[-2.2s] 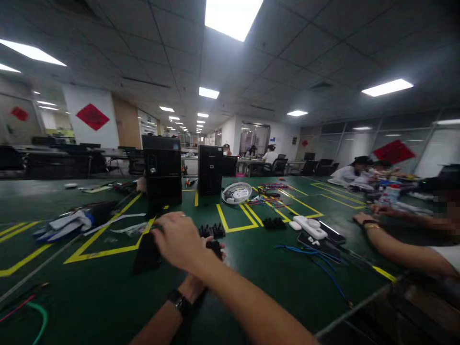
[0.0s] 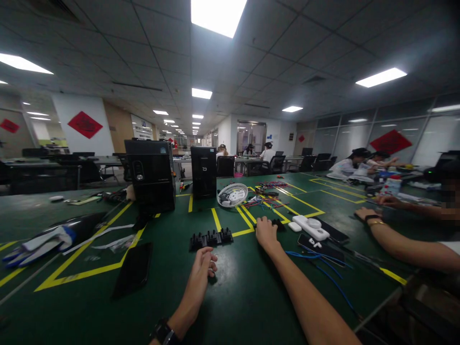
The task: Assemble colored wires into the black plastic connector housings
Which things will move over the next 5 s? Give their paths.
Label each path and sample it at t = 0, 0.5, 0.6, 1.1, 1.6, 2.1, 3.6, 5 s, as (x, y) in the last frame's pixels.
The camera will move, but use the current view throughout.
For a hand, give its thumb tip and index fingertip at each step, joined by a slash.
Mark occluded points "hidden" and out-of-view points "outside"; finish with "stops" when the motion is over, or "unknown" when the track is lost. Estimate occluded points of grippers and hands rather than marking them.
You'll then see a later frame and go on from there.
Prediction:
black connector housing: (272, 223) (213, 266) (211, 269) (213, 271) (206, 270) (202, 267) (203, 260) (202, 268)
blue wire: (309, 256) (309, 256) (309, 256) (309, 256) (267, 249) (256, 258) (242, 249) (228, 254)
left hand: (210, 251)/(212, 250) (207, 251)/(212, 247) (207, 252)/(213, 248) (210, 253)/(216, 250) (204, 251)/(211, 249) (200, 250)/(208, 248) (202, 253)/(208, 239) (193, 245)/(209, 249)
right hand: (259, 228)/(258, 224) (215, 253)/(216, 235) (234, 254)/(229, 244) (279, 255)/(275, 254) (286, 217)/(286, 218) (270, 234)/(270, 224) (211, 259)/(218, 266) (215, 231)/(216, 235)

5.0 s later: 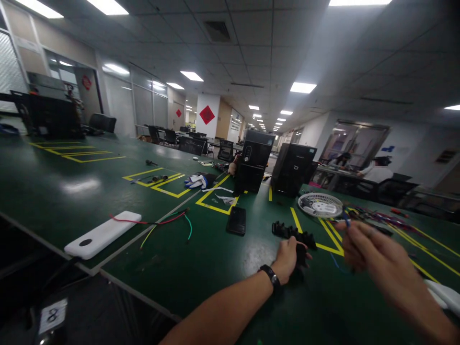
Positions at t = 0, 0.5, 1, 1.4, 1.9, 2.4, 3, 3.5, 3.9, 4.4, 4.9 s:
black connector housing: (300, 255) (313, 277) (306, 266) (335, 254) (326, 249) stops
black connector housing: (394, 275) (394, 275) (394, 275) (394, 275) (394, 275) (365, 261) (334, 286) (306, 260) (312, 266) (300, 252) (304, 253)
blue wire: (336, 261) (181, 251) (222, 233) stops
blue wire: outside outside outside outside outside outside outside outside outside (324, 276) (316, 273)
left hand: (290, 232)/(301, 243) (307, 245)/(319, 261) unknown
right hand: (349, 233)/(342, 237) (206, 199)/(203, 205) (306, 280)/(301, 247) (339, 263)/(330, 247) (352, 256)/(348, 241) (367, 267)/(361, 257) (334, 294)/(333, 271) (346, 290)/(341, 268) (402, 342)/(392, 338) (311, 255)/(313, 265) (310, 256)/(316, 270)

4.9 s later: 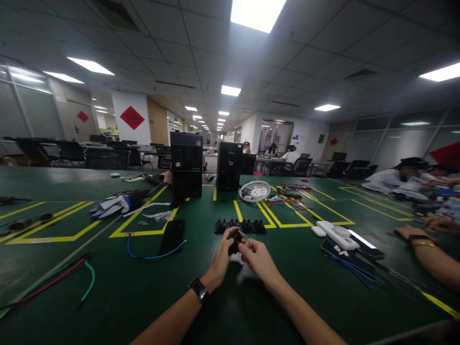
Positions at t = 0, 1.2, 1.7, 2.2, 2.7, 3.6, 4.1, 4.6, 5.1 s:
black connector housing: (247, 226) (247, 226) (247, 226) (247, 226) (261, 226) (277, 226) (282, 225) stops
black connector housing: (221, 226) (221, 226) (221, 226) (221, 226) (238, 226) (260, 227) (241, 248) (232, 236) (231, 233)
black connector housing: (234, 224) (234, 224) (234, 224) (234, 224) (250, 226) (270, 227) stops
black connector housing: (259, 227) (259, 227) (259, 227) (259, 227) (273, 226) (285, 226) (293, 225) stops
black connector housing: (235, 241) (237, 243) (248, 253) (272, 227) (282, 226) (293, 225) (303, 225) stops
blue wire: (243, 257) (179, 241) (148, 245) stops
blue wire: hidden hidden hidden hidden hidden (358, 271) (333, 253) (284, 228) (238, 245)
left hand: (233, 237)/(238, 229) (235, 235)/(240, 235) (240, 237)/(248, 241) (218, 232)/(217, 221) (237, 232)/(239, 224) (265, 232)/(262, 224) (248, 252)/(245, 239) (240, 244)/(230, 219) (230, 235)/(226, 219)
right hand: (238, 242)/(246, 252) (170, 203)/(166, 216) (251, 265)/(243, 239) (272, 230)/(269, 218) (279, 230)/(278, 216) (297, 223)/(292, 218) (335, 257)/(330, 256) (286, 228)/(281, 227) (238, 239)/(236, 249)

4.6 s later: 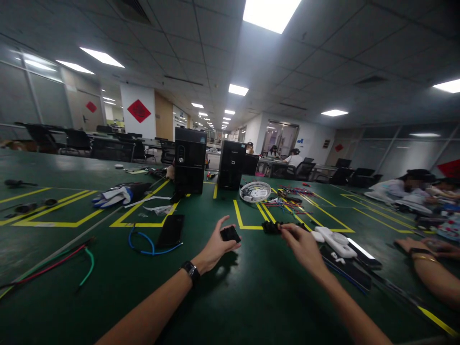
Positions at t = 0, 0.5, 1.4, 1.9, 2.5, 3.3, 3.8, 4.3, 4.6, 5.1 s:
black connector housing: (230, 235) (229, 232) (227, 233) (225, 235) (222, 225) (220, 238) (217, 232) (214, 227) stops
black connector housing: (267, 227) (267, 227) (267, 227) (267, 227) (267, 227) (267, 227) (267, 227) (253, 239) (238, 243) (233, 249)
blue wire: (282, 231) (235, 244) (232, 251) (225, 252) (228, 238) (106, 286) stops
blue wire: hidden hidden hidden hidden hidden (341, 272) (341, 272) (341, 272) (341, 272) (325, 257)
left hand: (237, 243)/(229, 218) (228, 233)/(225, 217) (231, 241)/(227, 220) (221, 221)/(224, 220) (205, 211)/(210, 213) (208, 222)/(224, 226) (227, 232)/(229, 223) (232, 232)/(234, 229) (234, 234)/(243, 237) (229, 232)/(239, 234)
right hand: (284, 231)/(279, 230) (235, 238)/(233, 247) (227, 251)/(232, 257) (225, 248)/(225, 260) (227, 242)/(228, 256) (214, 246)/(210, 227) (222, 226)/(221, 217) (253, 241)/(250, 234) (232, 244)/(235, 226) (324, 265)/(321, 263)

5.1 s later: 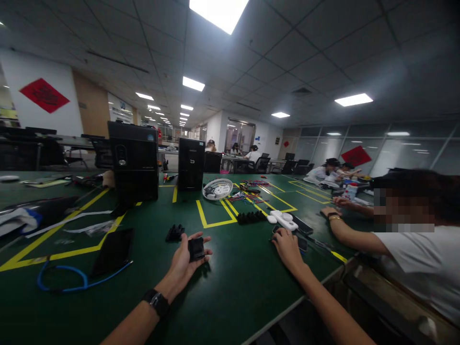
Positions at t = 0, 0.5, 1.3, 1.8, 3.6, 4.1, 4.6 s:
black connector housing: (196, 249) (186, 240) (194, 238) (190, 233) hidden (189, 230) (189, 230)
blue wire: (277, 234) (197, 251) (195, 253) (194, 242) outside outside outside
left hand: (191, 233)/(202, 233) (179, 231)/(189, 225) (184, 228)/(196, 225) (176, 223)/(186, 219) (199, 235)/(208, 226) outside outside
right hand: (277, 240)/(275, 239) (196, 247)/(199, 259) (194, 248)/(194, 261) (193, 243)/(191, 256) unknown

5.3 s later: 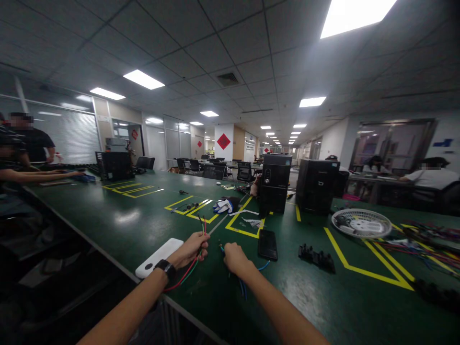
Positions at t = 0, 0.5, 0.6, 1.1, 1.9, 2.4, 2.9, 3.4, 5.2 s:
black connector housing: (425, 290) (425, 290) (425, 290) (425, 290) (425, 290) (425, 290) (425, 290) (425, 290) (424, 304)
blue wire: (262, 267) (359, 325) (399, 343) outside outside outside hidden hidden hidden
blue wire: (242, 286) outside outside outside outside outside hidden hidden hidden
blue wire: (244, 283) (343, 300) (385, 323) outside hidden hidden hidden hidden hidden
bunch of red, green and yellow wires: (195, 259) (274, 295) (306, 308) (381, 321) (396, 331) (410, 332) (405, 315) (346, 254) hidden
left hand: (212, 234)/(209, 238) (293, 262)/(291, 263) (329, 281)/(326, 282) (418, 336)/(414, 334) outside outside (441, 342)/(433, 338) (382, 268)/(380, 270) (458, 326)/(444, 310)
right hand: (229, 256)/(226, 253) (353, 303)/(342, 301) (399, 332)/(381, 323) outside outside outside outside outside outside

